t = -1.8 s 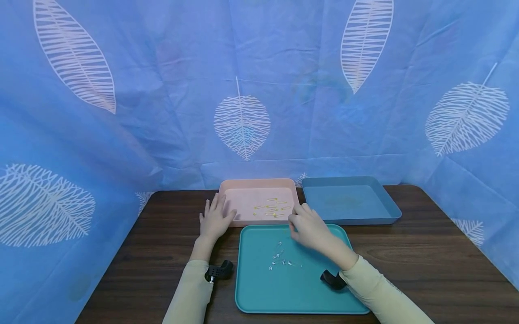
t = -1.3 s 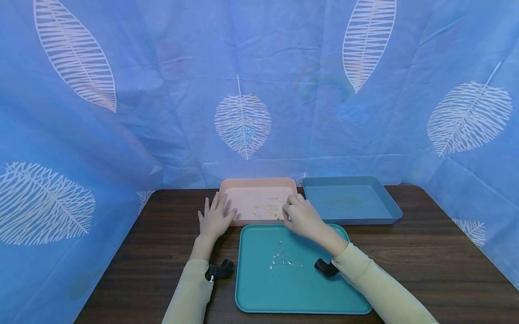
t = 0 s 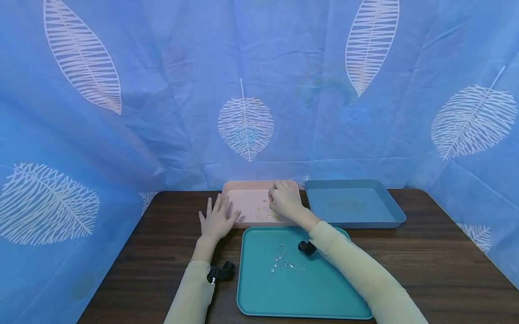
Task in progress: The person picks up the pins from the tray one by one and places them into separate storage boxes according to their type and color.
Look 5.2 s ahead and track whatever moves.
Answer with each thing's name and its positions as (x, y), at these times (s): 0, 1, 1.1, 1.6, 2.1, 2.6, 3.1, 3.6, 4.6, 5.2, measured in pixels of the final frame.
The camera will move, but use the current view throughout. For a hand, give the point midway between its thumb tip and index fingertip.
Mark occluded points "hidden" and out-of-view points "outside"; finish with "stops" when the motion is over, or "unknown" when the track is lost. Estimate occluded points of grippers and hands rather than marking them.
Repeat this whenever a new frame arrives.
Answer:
right hand: (279, 201) (271, 194) (270, 194) (269, 193) (272, 192) (274, 194) (279, 198) (299, 207) (349, 204) (372, 201)

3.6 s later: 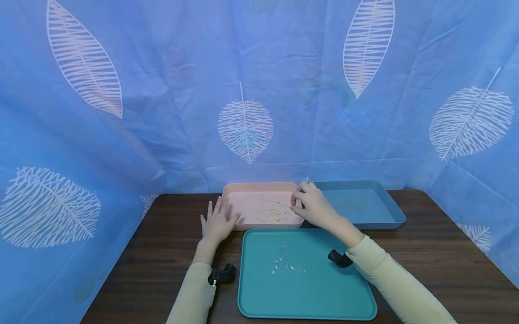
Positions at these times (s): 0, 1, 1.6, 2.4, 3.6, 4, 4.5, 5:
silver safety pin: (274, 275) (274, 275) (274, 275) (274, 275) (274, 280) (273, 280) (280, 275) (288, 263)
right hand: (299, 208) (348, 204) (372, 202) (382, 209) unknown

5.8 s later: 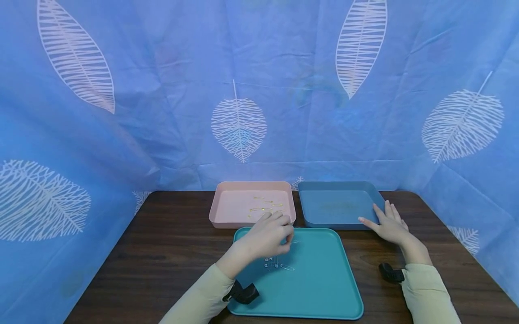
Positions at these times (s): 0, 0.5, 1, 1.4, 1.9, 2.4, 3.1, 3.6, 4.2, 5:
silver safety pin: (293, 242) (306, 228) (315, 217) (318, 211) (322, 211) (327, 205) (329, 199) (326, 203) (320, 206) (313, 210)
left hand: (294, 243) (305, 228) (315, 217) (319, 212) (324, 213) (330, 207) (331, 202) (329, 201) (329, 201) (317, 200)

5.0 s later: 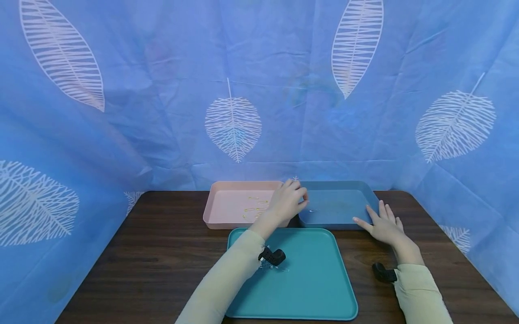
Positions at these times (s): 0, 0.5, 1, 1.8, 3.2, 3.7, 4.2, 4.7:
silver safety pin: hidden (269, 248) (269, 248) (269, 248) (269, 247) (273, 241) (284, 232) (298, 223)
left hand: (313, 200) (289, 207) (280, 223) (275, 245) (268, 246) (274, 241) (282, 232) (296, 223)

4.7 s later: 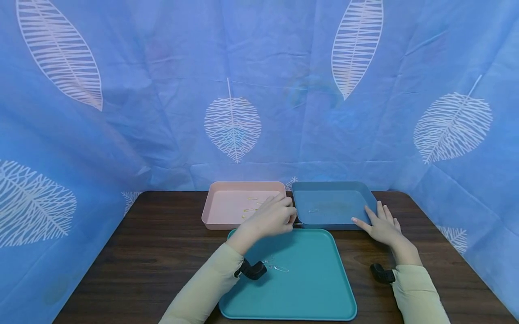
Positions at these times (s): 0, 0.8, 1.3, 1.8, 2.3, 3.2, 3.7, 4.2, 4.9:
silver safety pin: (298, 223) (311, 214) (317, 213) (319, 212) (322, 211) (324, 210) (321, 211) (320, 213) (319, 215)
left hand: (296, 224) (312, 216) (317, 215) (320, 213) (325, 213) (325, 211) (325, 209) (323, 205) (317, 205)

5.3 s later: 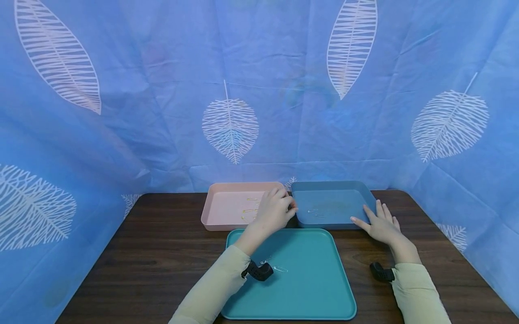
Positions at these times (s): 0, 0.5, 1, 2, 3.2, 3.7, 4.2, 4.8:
silver safety pin: hidden (260, 267) (260, 267) (260, 267) (263, 267) (265, 264) (269, 257) (282, 242)
left hand: (301, 209) (285, 219) (278, 233) (265, 267) (265, 269) (264, 267) (269, 257) (282, 243)

